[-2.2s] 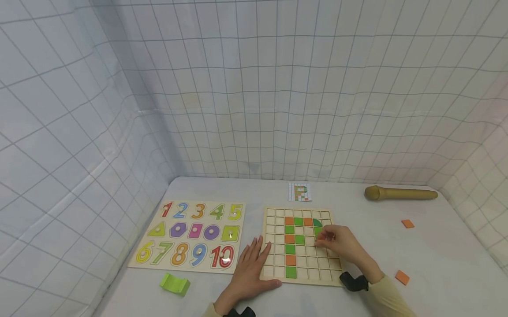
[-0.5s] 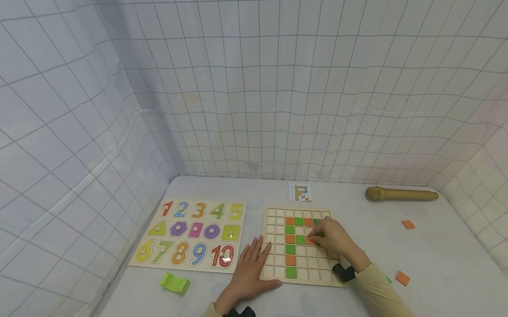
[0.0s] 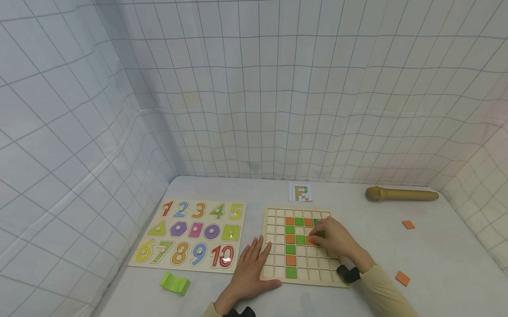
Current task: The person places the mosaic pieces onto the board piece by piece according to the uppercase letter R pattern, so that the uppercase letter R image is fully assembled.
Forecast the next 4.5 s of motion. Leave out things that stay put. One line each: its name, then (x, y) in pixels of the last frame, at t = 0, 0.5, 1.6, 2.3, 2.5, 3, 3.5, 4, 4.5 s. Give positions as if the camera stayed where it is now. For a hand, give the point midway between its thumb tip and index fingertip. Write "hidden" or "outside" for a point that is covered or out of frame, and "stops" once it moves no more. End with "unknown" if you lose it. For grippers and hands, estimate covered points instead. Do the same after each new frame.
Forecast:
orange square mosaic tile: (408, 225) (408, 225) (408, 225) (408, 224) (408, 224) (408, 224) (408, 224) (400, 220) (361, 221)
right hand: (302, 238) (331, 216) (396, 209) (400, 220) (401, 221) (400, 223) (399, 223) (391, 222) (354, 222)

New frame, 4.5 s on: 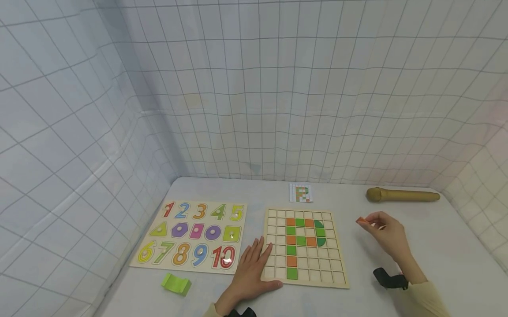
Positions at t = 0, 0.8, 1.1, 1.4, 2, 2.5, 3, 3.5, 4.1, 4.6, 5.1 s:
orange square mosaic tile: (361, 221) (307, 248) (303, 249) stops
right hand: (355, 222) (300, 245) (296, 248) (294, 249) (294, 249) (294, 250) (294, 250) (297, 249) (337, 246) (365, 255) (369, 260)

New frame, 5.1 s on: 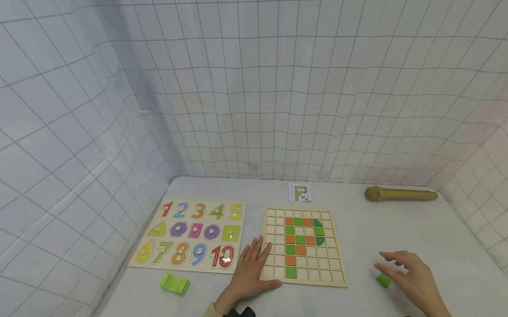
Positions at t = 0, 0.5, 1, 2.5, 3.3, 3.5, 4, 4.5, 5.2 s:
green square mosaic tile: (384, 280) (384, 280) (384, 280) (382, 279) (342, 261) (326, 259) (312, 259) stops
right hand: (367, 259) (368, 265) (371, 272) (370, 280) (332, 262) (318, 260) (304, 259) stops

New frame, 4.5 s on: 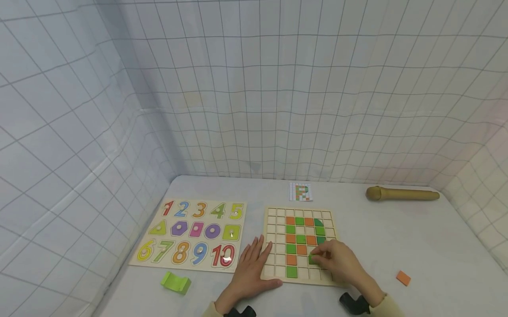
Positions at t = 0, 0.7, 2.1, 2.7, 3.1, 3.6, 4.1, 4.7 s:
right hand: (303, 258) (304, 261) (379, 255) (391, 265) (391, 269) (391, 273) stops

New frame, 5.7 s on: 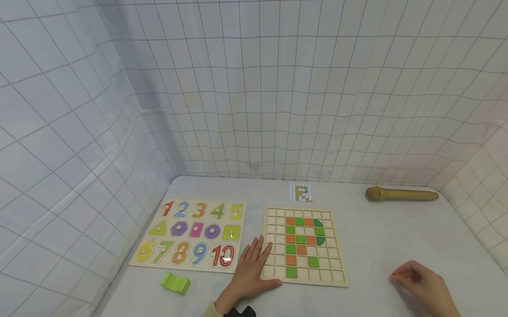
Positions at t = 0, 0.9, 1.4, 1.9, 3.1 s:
orange square mosaic tile: (397, 277) (337, 268) (328, 272) stops
right hand: (385, 275) (325, 267) (316, 272) stops

